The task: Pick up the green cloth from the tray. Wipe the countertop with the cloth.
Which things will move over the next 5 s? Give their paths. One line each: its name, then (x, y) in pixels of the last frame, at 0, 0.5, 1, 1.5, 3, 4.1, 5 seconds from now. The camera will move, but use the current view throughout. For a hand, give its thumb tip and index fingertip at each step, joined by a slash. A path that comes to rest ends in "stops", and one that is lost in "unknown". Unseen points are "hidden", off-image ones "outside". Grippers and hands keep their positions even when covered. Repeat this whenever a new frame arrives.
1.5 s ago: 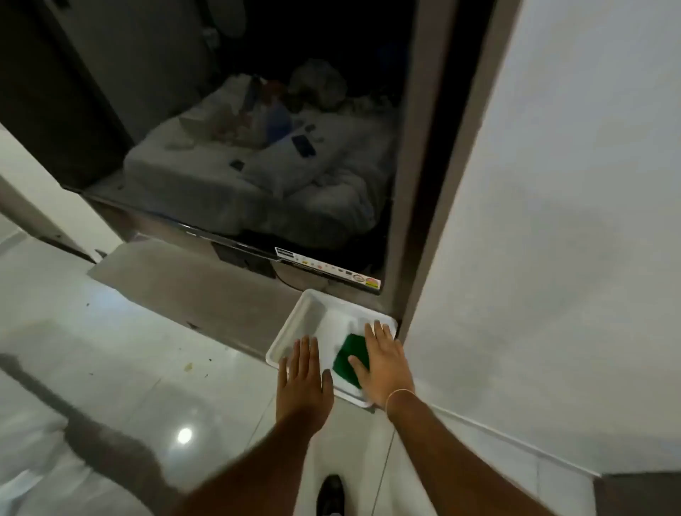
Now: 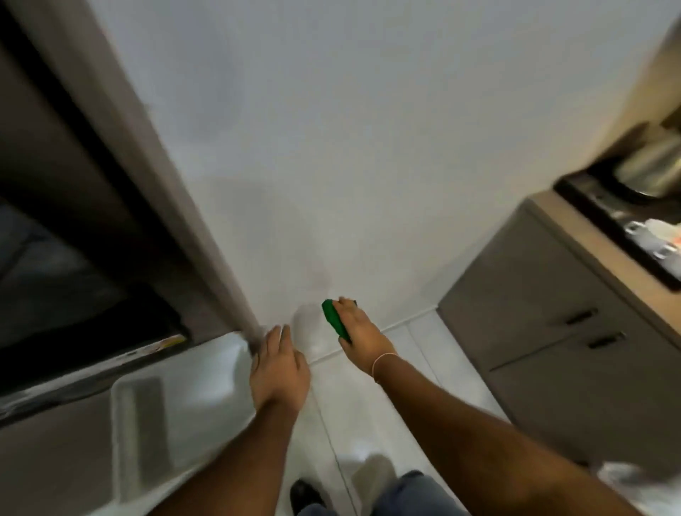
green cloth: (336, 319) (569, 315) outside outside outside outside outside
left hand: (295, 347)/(284, 319) (507, 330)/(507, 292) (647, 324)/(660, 291) (671, 350)/outside (652, 347)/outside (652, 333)/(667, 287) (646, 335)/(672, 287)
right hand: (346, 334)/(339, 299) (562, 326)/(578, 307) outside outside outside outside outside

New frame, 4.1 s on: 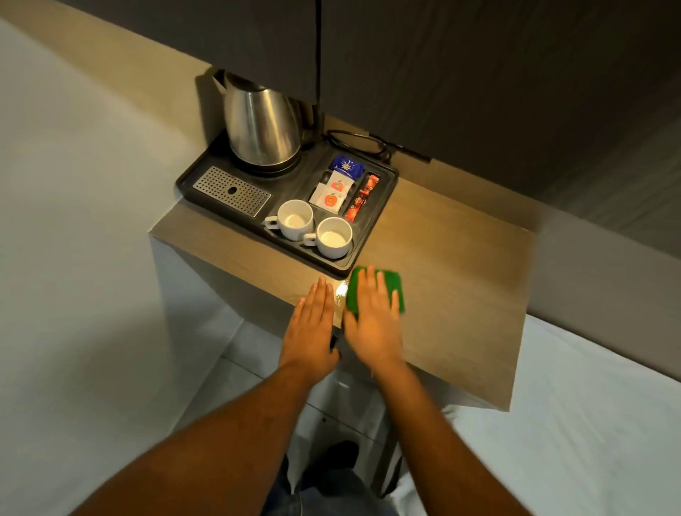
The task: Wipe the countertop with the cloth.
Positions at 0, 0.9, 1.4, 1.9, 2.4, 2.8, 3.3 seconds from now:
green cloth: (375, 291) (491, 293) (496, 265) (488, 308) (356, 325) (274, 307) (79, 448)
left hand: (340, 341)/(327, 284) (337, 345)/(334, 278) (336, 350)/(334, 279) (328, 346)/(334, 278) (316, 332)/(336, 279) (247, 319)/(239, 270) outside
right hand: (349, 308)/(366, 270) (466, 302)/(490, 274) (474, 272)/(496, 246) (462, 318)/(485, 288) (344, 359)/(344, 303) (262, 330)/(255, 289) (104, 459)/(72, 437)

